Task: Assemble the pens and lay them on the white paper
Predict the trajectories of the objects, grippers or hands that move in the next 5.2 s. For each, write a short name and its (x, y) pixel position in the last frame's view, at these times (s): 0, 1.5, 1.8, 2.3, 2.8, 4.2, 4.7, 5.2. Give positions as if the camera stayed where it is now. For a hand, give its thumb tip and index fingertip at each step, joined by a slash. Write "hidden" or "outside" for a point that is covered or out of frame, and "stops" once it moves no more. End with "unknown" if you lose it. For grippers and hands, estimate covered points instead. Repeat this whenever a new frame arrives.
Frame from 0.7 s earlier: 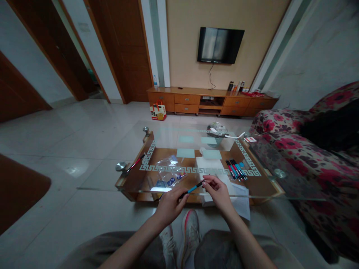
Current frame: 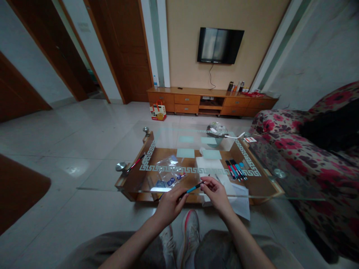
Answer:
right hand: (202, 185)/(202, 179) (197, 191)/(197, 184) (192, 195)/(194, 185) (207, 181)/(206, 177) (207, 186)/(207, 175) (204, 183)/(203, 181) (199, 188)/(197, 186) (197, 191)/(195, 189)

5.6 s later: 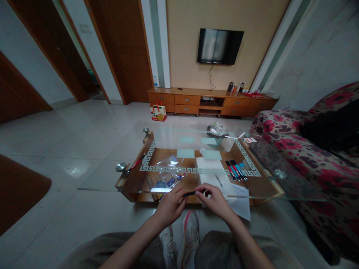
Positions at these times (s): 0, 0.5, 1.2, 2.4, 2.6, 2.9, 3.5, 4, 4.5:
blue pen with black grip: (188, 194) (189, 196) (189, 194) (190, 196) (190, 197) (191, 195) (198, 194) (198, 196) (198, 198)
left hand: (185, 198)/(192, 194) (186, 200)/(194, 195) (185, 198)/(191, 194) (187, 199)/(190, 198) (188, 200)/(190, 200) (189, 199)/(193, 196) (190, 212)/(197, 197) (190, 214)/(198, 200) (192, 216)/(199, 202)
right hand: (197, 192)/(195, 191) (196, 191)/(197, 200) (198, 192)/(198, 193) (198, 191)/(200, 199) (198, 191)/(198, 201) (195, 194)/(195, 194) (205, 182)/(206, 185) (202, 184)/(204, 187) (201, 186)/(201, 189)

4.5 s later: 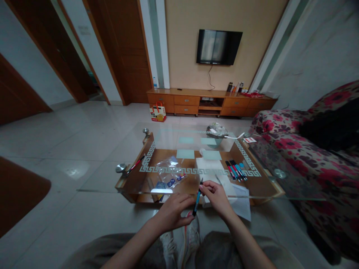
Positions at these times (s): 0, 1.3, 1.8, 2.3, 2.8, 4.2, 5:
blue pen with black grip: (198, 198) (195, 186) (247, 167) (244, 168) stops
red pen with black grip: (134, 165) (134, 165) (134, 165) (134, 165) (134, 165) (138, 163) (179, 181)
left hand: (192, 216)/(199, 202) (191, 208)/(193, 197) (188, 200)/(190, 203) (189, 202)/(187, 206) (189, 202)/(187, 206) (140, 171)/(138, 168) (176, 186)/(180, 180)
right hand: (200, 186)/(201, 189) (194, 196)/(194, 191) (251, 172)/(250, 171) (247, 172)/(244, 170) (247, 172)/(244, 170) (239, 171)/(240, 166) (213, 177)/(210, 176)

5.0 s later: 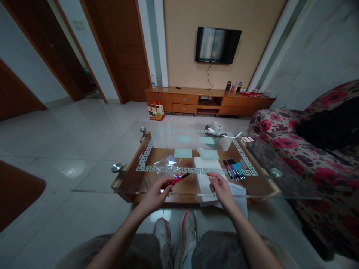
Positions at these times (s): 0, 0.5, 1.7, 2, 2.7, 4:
red pen with black grip: (176, 181) (184, 191) (185, 192) stops
left hand: (173, 186)/(177, 180) (180, 193)/(186, 188) (181, 195)/(183, 195) (180, 194)/(182, 195) (180, 195)/(181, 198) (181, 198)/(187, 193)
right hand: (211, 176)/(207, 176) (197, 187)/(197, 195) (197, 185)/(198, 197) (197, 186)/(198, 199) stops

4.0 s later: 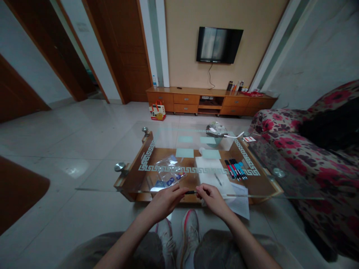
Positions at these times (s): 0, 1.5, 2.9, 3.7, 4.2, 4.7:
left hand: (183, 197)/(189, 192) (182, 195)/(189, 188) (185, 200)/(188, 199) stops
right hand: (198, 187)/(198, 196) (210, 183)/(206, 180) (192, 193)/(193, 208) (191, 195)/(192, 206) (192, 196)/(192, 205) (193, 196)/(192, 201)

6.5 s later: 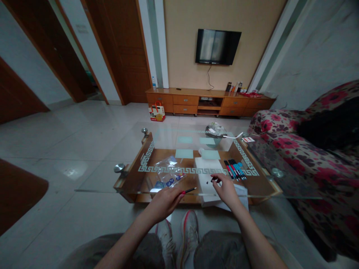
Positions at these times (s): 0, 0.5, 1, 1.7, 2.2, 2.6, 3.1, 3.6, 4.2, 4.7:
red pen with black grip: (185, 192) (185, 192) (184, 193) (188, 197) (187, 199) (187, 198) (186, 199) (186, 199) (186, 197) (186, 195)
right hand: (214, 181)/(211, 177) (213, 184)/(209, 178) (214, 186)/(212, 173) (194, 192)/(194, 207) (193, 196)/(192, 207) (193, 196)/(194, 208) (193, 198)/(193, 206) (195, 192)/(196, 207) (194, 196)/(194, 196) (194, 196)/(194, 191)

